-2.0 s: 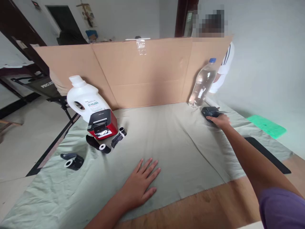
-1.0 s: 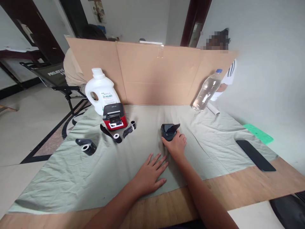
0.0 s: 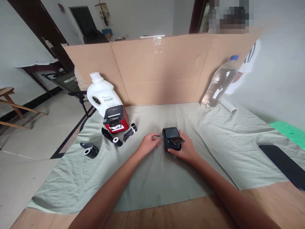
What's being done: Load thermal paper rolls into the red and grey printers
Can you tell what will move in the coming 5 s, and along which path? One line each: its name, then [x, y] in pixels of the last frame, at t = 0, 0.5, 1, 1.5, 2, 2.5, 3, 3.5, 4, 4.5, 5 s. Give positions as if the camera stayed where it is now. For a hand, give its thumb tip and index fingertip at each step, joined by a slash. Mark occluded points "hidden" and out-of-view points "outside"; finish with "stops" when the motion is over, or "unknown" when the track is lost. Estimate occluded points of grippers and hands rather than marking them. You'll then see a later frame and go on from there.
black paper roll with white core: hidden hidden hidden [173, 138] [172, 134] [162, 130] [109, 154] [112, 153] stops
black paper roll with white core: [117, 142] [117, 142] [117, 142] [117, 142] [117, 142] [117, 142] [117, 142] [117, 141] [118, 127] [165, 129] [165, 128]
left hand: [160, 140]/[160, 137] [163, 138]/[164, 141] [164, 138]/[163, 140] [167, 129]/[166, 128] [170, 134]/[170, 133] [163, 135]/[160, 134] [114, 155]/[110, 154] [114, 143]/[115, 137] [108, 127]/[109, 122] [163, 126]/[160, 129] [165, 133]/[160, 125]
right hand: [168, 149]/[177, 131] [168, 150]/[177, 131] [169, 150]/[177, 131] [169, 151]/[177, 132] [169, 150]/[177, 133] [170, 148]/[177, 133] [170, 148]/[177, 133] [170, 148]/[178, 132] [173, 140]/[174, 131] [167, 132]/[163, 129] [167, 127]/[163, 127]

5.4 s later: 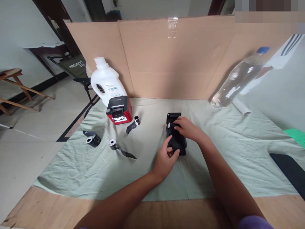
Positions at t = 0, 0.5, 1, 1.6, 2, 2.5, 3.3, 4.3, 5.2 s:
grey portable printer: [175, 134] [174, 136] [174, 136] [175, 135] [175, 134] [175, 133] [175, 138] [219, 113] [239, 117]
left hand: [179, 150]/[172, 137] [177, 149]/[172, 137] [177, 150]/[172, 137] [178, 149]/[172, 138] [179, 147]/[173, 135] [178, 145]/[172, 135] [181, 154]/[181, 153] [186, 172]/[188, 173] [102, 105]/[100, 104]
right hand: [176, 126]/[172, 125] [177, 129]/[173, 127] [176, 129]/[173, 128] [175, 131]/[173, 129] [175, 130]/[175, 129] [176, 128]/[174, 129] [181, 131]/[180, 131] [214, 120]/[223, 109] [159, 113]/[159, 103]

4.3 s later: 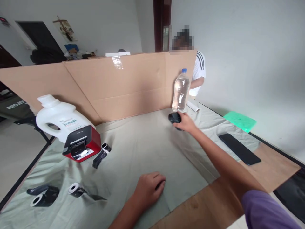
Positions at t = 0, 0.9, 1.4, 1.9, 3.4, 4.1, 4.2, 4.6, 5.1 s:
grey portable printer: [175, 118] [192, 116] stops
red and black printer: [82, 144] [82, 144] [72, 146] [135, 135] [142, 139] [142, 140] [143, 140] [141, 138] [140, 138]
black paper roll with white core: hidden hidden hidden hidden hidden [144, 142] [144, 142] [144, 142] [139, 136]
left hand: [162, 183]/[165, 183] [50, 147]/[48, 147] [57, 151]/[57, 143] [128, 141]/[123, 129] [132, 143]/[130, 134] [130, 144]/[131, 136] stops
right hand: [174, 125]/[177, 113] [125, 134]/[125, 123] [82, 154]/[84, 138] [139, 145]/[144, 122] [148, 150]/[151, 133] [148, 150]/[151, 132] [148, 151]/[153, 131] [157, 134]/[149, 132] [142, 137]/[139, 137]

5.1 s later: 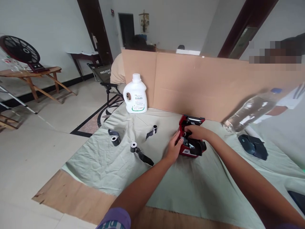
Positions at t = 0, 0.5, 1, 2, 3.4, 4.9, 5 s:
black paper roll with white core: [189, 135] [144, 117] [141, 124] stops
thin, nearly used paper roll: [155, 129] [155, 129] [155, 129] [183, 132] hidden [192, 137] [192, 137]
left hand: [182, 139]/[180, 131] [182, 139]/[182, 132] [182, 139]/[185, 137] [182, 139]/[182, 136] [189, 138]/[192, 138] [183, 136]/[181, 129] [183, 137]/[181, 129]
right hand: [191, 138]/[188, 137] [144, 119]/[143, 115] [157, 123]/[153, 120] [185, 130]/[182, 126] [203, 137]/[203, 135] [201, 140]/[199, 132] [201, 140]/[199, 132]

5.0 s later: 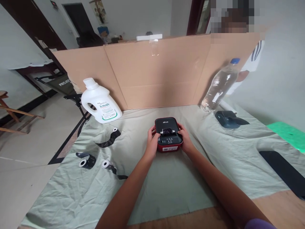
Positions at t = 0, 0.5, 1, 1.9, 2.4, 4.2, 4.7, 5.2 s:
black paper roll with white core: [116, 132] [116, 132] [116, 132] [116, 132] hidden [88, 166] stops
left hand: [159, 134]/[156, 126] [158, 133]/[156, 126] [158, 135]/[156, 125] [159, 134]/[158, 127] [125, 128]/[123, 123] [87, 160]/[94, 156] [93, 165]/[98, 162] [83, 160]/[86, 156]

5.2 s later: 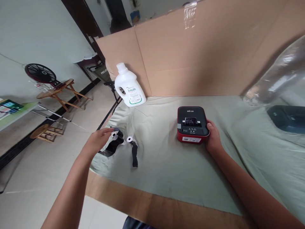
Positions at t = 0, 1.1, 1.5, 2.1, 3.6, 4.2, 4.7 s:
grey portable printer: [287, 119] [287, 119] [287, 119] [287, 119] hidden [189, 127] [190, 129]
left hand: [115, 132]/[117, 130] [125, 105]/[128, 109] [126, 108]/[128, 109] [131, 109]/[132, 109] [195, 214]/[206, 192] [195, 215]/[204, 195] [194, 211]/[205, 192]

